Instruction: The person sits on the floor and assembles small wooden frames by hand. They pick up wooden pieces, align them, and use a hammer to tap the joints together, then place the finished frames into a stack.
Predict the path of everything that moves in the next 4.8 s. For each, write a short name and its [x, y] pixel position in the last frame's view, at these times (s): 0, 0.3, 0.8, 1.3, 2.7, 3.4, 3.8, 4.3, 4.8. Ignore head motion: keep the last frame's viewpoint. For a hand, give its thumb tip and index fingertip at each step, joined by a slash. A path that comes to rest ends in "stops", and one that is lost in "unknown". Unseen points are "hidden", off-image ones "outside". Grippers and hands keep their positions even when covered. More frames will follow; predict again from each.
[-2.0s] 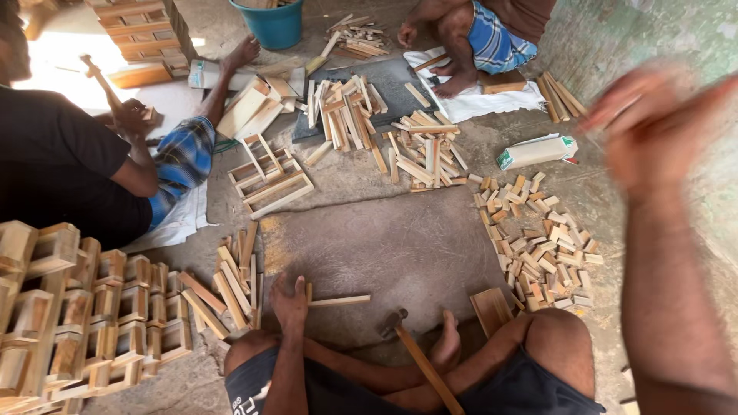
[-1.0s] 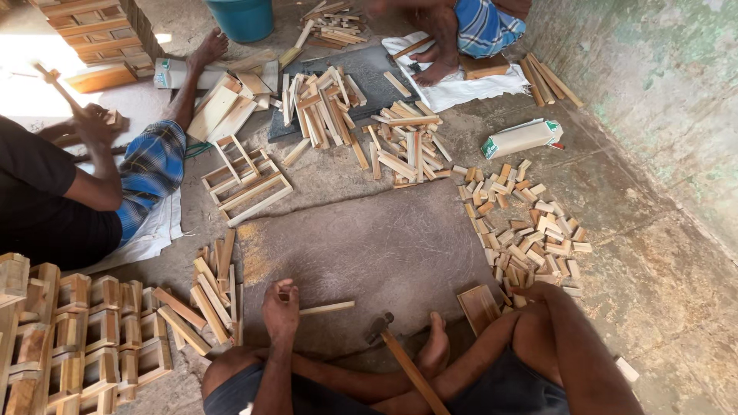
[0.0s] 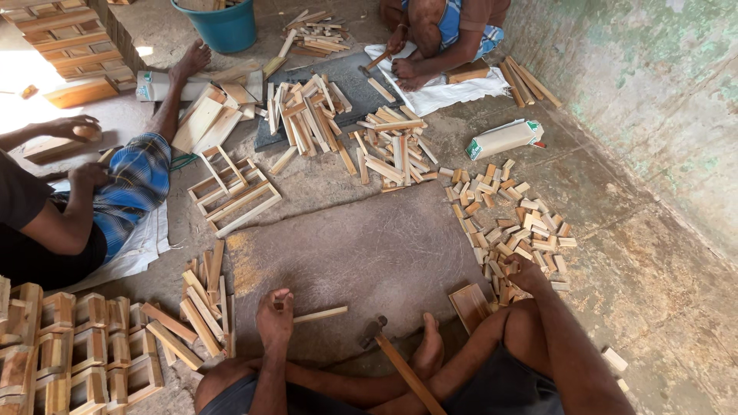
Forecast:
hammer with wooden handle: [399, 363] [399, 363] [399, 363] [399, 363] [399, 363] [399, 363] [399, 363] [388, 358] [367, 326]
wooden slat with end block: [317, 315] [317, 314] [316, 314] [322, 310] [259, 315] [302, 303] [335, 289] [337, 290] [315, 308]
small wooden block: hidden hidden hidden hidden [402, 303] [331, 327] stops
left hand: [290, 295]/[286, 290] [291, 293]/[287, 288] [291, 293]/[288, 288] [288, 301]/[281, 296] [244, 307]/[252, 306] [331, 332]/[323, 316] [330, 330]/[327, 312] [329, 332]/[323, 319] [332, 331]/[323, 324]
right hand: [502, 275]/[501, 257] [499, 276]/[499, 257] [494, 273]/[500, 258] [500, 254]/[495, 246] [397, 315]/[394, 305] [331, 334]/[332, 323] [329, 334]/[330, 322] [372, 367]/[378, 353] [379, 348]/[382, 335]

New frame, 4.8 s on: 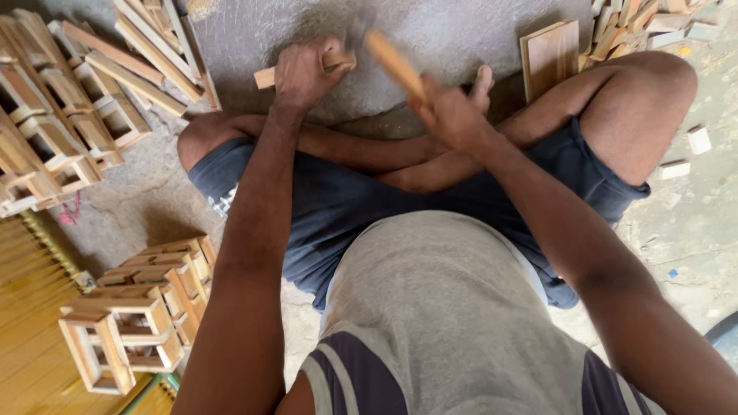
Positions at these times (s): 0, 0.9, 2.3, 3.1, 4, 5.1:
hammer with wooden handle: [404, 71] [482, 80] hidden [409, 81] [417, 101] [452, 66]
wooden slat with end block: [304, 69] [266, 50] [266, 50] [266, 50] outside [290, 48]
small wooden block: [351, 60] outside hidden hidden [335, 17] hidden
wooden slat: hidden [131, 11] [356, 15] [290, 36] [285, 30] [304, 52]
left hand: [352, 66]/[339, 53] [204, 9]/[172, 18] [393, 95]/[395, 64] outside/[321, 6] [332, 22]/outside [262, 35]/[251, 21]
right hand: [416, 100]/[423, 79] [470, 98]/[478, 102] [403, 90]/[399, 86] [408, 120]/[406, 96] [419, 119]/[424, 102] [445, 105]/[452, 107]

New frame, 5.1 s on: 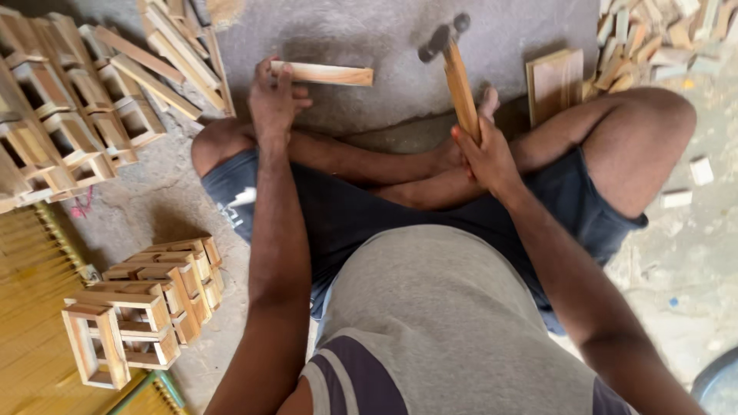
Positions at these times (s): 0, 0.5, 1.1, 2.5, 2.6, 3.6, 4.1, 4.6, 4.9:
hammer with wooden handle: [461, 92] [471, 78] [418, 98] [441, 101] stops
wooden slat with end block: [323, 78] [330, 69] [334, 69] [387, 135] [349, 153] [75, 346] [71, 332] hidden hidden
wooden slat: [322, 73] [310, 64] [308, 69] [401, 101] [365, 121] [66, 348] [64, 338] hidden hidden
small stack of wooden frames: [141, 307] [141, 307] [141, 307] [141, 307] [141, 307] [141, 307] [141, 307] [81, 327] [78, 298]
left hand: [284, 56]/[274, 42] [359, 64]/[352, 39] [358, 66]/[348, 44] [375, 135]/[367, 88] [339, 164]/[324, 119] [102, 346]/[81, 346] [115, 399]/[107, 381] [173, 302]/[171, 285] [161, 293]/[157, 281]
right hand: [453, 128]/[460, 131] [454, 106]/[456, 114] [414, 122]/[415, 121] [394, 167]/[391, 153] [371, 187]/[364, 163] [348, 176]/[344, 160] [350, 152]/[346, 141] [356, 154]/[352, 145] [358, 163]/[356, 154]

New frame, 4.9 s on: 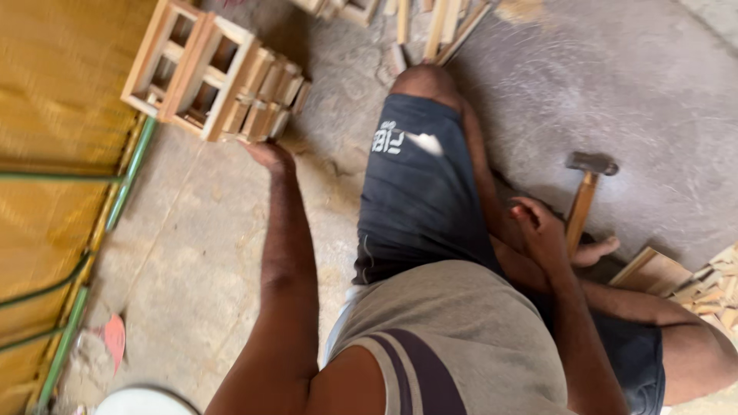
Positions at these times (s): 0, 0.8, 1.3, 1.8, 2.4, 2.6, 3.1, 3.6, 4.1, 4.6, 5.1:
pale wooden slat: hidden hidden outside [588, 66] [588, 63] [596, 63] [588, 74] [593, 81] [555, 82] [578, 57] [574, 101]
small pale wooden block: hidden hidden hidden outside [652, 151] [636, 150] [625, 133] [619, 126] [604, 127] [593, 127] [595, 128]
small stack of wooden frames: [217, 78] [267, 76] stops
left hand: [234, 132]/[229, 117] [475, 8]/[466, 7] outside [610, 41]/[612, 37] [601, 17]/[618, 39] [609, 16]/[638, 31] [595, 20]/[603, 49] [631, 90]/[630, 76] [549, 54]/[528, 34] [598, 66]/[592, 61] [598, 133]/[620, 115]
right hand: [517, 207]/[515, 198] [671, 283]/[684, 269] outside outside [638, 159]/[649, 139] [623, 158]/[639, 139] [633, 136]/[655, 118] [605, 135]/[620, 124] [596, 134]/[614, 122] [583, 136]/[601, 119] [588, 136]/[604, 123]

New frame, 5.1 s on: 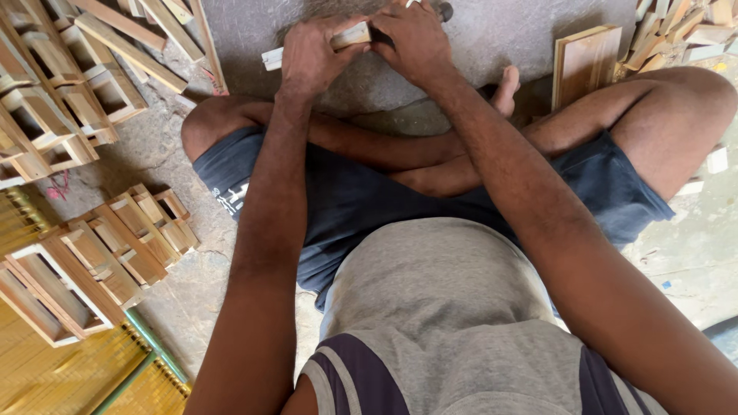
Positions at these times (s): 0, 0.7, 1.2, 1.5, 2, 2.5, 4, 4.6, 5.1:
hammer with wooden handle: [468, 115] [468, 115] [468, 115] [468, 115] [468, 115] [468, 115] [450, 66] [489, 45] [468, 107]
pale wooden slat: [317, 46] outside outside outside [280, 12] [281, 9] [325, 22] outside [342, 41]
small pale wooden block: [371, 33] [387, 20] [396, 30] [377, 13] [375, 16] [377, 11] [375, 11] [332, 7] [303, 4]
left hand: [368, 47]/[365, 15] outside outside outside outside outside [369, 22]/outside outside [307, 14]/[292, 14]
right hand: [373, 46]/[374, 22] [390, 32]/[383, 28] [391, 51]/[388, 9] [375, 30]/[377, 0] [381, 30]/[377, 2] [381, 36]/[377, 9] [448, 97]/[459, 90] [481, 90]/[494, 80] unknown

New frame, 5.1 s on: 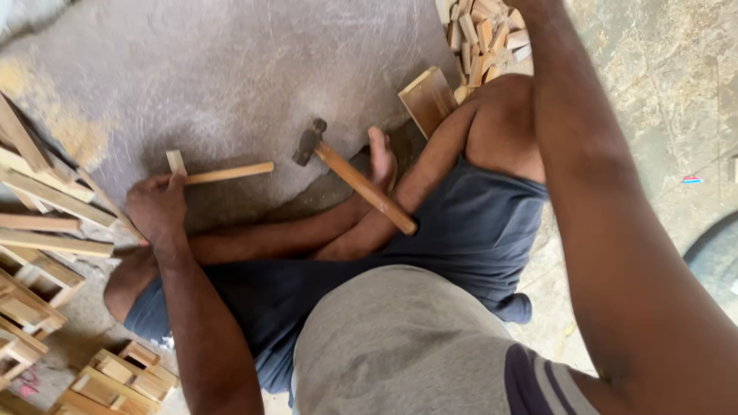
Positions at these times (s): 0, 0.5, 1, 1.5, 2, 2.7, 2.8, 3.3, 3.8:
hammer with wooden handle: [353, 178] [353, 178] [353, 178] [353, 178] [353, 178] [323, 155] [271, 152] [354, 164] [343, 168]
pale wooden slat: [225, 174] [226, 175] [122, 203] [168, 180] [181, 178] [183, 181] [179, 183] [221, 155] [218, 164]
small pale wooden block: [176, 164] [173, 169] [179, 211] [134, 211] [144, 208] [149, 208] [146, 209] [193, 173] [203, 182]
small wooden block: hidden hidden [257, 171] [209, 150] [220, 151] [214, 159] [218, 155] [238, 136] [237, 147]
left hand: [183, 170]/[171, 175] [200, 163]/[163, 145] [76, 188]/[55, 158] [214, 161]/[191, 137] [228, 160]/[210, 138] [226, 157]/[206, 143] [226, 154]/[203, 143] [187, 182]/[170, 178] [18, 198]/[9, 199]

